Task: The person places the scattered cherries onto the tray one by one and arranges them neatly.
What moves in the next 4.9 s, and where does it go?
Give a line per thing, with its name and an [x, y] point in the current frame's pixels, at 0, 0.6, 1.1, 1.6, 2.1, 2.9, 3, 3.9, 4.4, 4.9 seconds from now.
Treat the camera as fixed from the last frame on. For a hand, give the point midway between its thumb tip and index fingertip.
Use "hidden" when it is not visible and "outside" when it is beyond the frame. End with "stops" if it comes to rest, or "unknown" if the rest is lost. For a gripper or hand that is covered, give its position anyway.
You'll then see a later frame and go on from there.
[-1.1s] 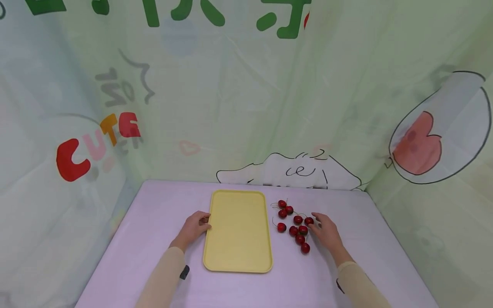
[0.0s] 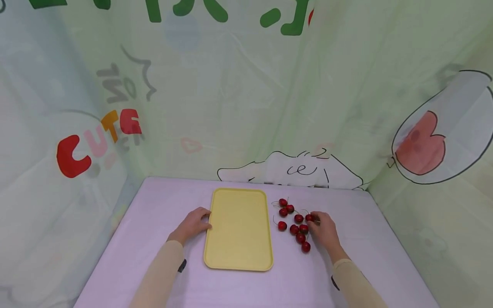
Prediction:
red cherry: [310, 218] [286, 203] [256, 198] [242, 198] [233, 198] [226, 199] stops
right hand: [321, 216] [298, 202] [268, 198] [253, 197] [245, 197] [237, 198] [236, 198] [237, 196] [251, 192] [272, 192]

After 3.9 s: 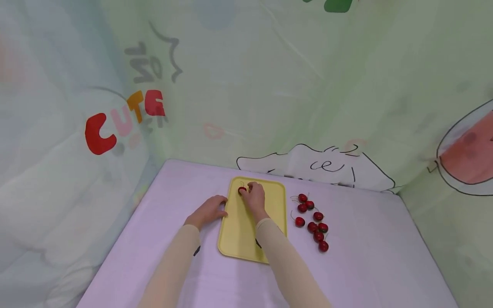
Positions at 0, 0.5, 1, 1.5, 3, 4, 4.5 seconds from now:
red cherry: [324, 246] [324, 246] hidden hidden [323, 245] [325, 222] [313, 202]
right hand: [255, 187] [271, 185] [294, 187] [313, 196] [334, 243] [336, 219] [325, 200]

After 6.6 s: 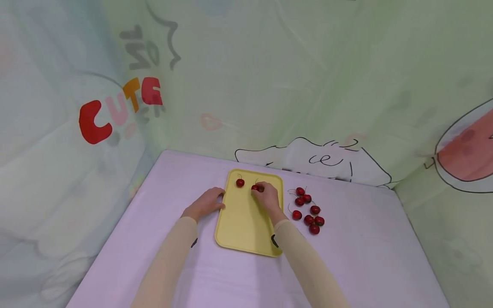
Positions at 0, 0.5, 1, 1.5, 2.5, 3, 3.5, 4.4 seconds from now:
right hand: [265, 187] [265, 184] [267, 184] [262, 185] [266, 185] [277, 183] [307, 193] [337, 218]

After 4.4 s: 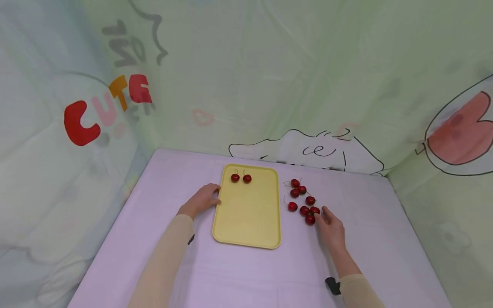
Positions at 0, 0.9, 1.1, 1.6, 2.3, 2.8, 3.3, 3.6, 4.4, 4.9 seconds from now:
red cherry: [314, 211] [314, 210] [314, 210] [313, 209] [319, 203] [303, 187] [282, 181] [273, 181] [265, 182] [265, 182]
right hand: [332, 208] [327, 205] [328, 205] [326, 204] [332, 197] [315, 184] [294, 177] [285, 176] [275, 179] [275, 177]

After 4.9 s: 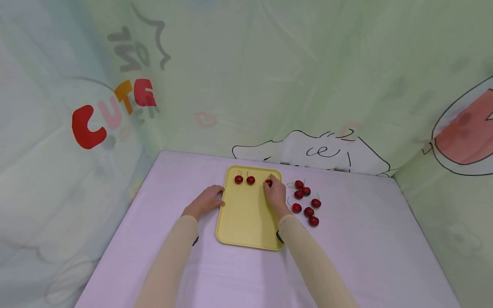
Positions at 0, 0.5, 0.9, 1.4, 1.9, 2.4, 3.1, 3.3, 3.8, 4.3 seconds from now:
red cherry: [313, 221] [313, 221] [313, 221] [313, 221] [314, 219] [313, 218] [314, 210] [307, 206] [280, 193] [257, 191]
right hand: [279, 178] [292, 176] [314, 184] [332, 207] [327, 215] [326, 215] [325, 207] [319, 202] [292, 190] [268, 187]

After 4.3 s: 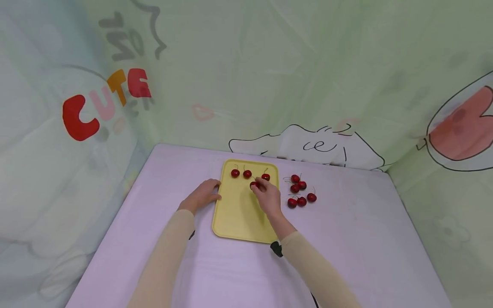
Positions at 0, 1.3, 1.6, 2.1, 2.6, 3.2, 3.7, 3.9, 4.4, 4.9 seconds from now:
red cherry: [253, 186] [232, 188] stops
right hand: [265, 182] [242, 184] [242, 183] [255, 179] [284, 185] [319, 191] [331, 197] [330, 197] [327, 194] [325, 193]

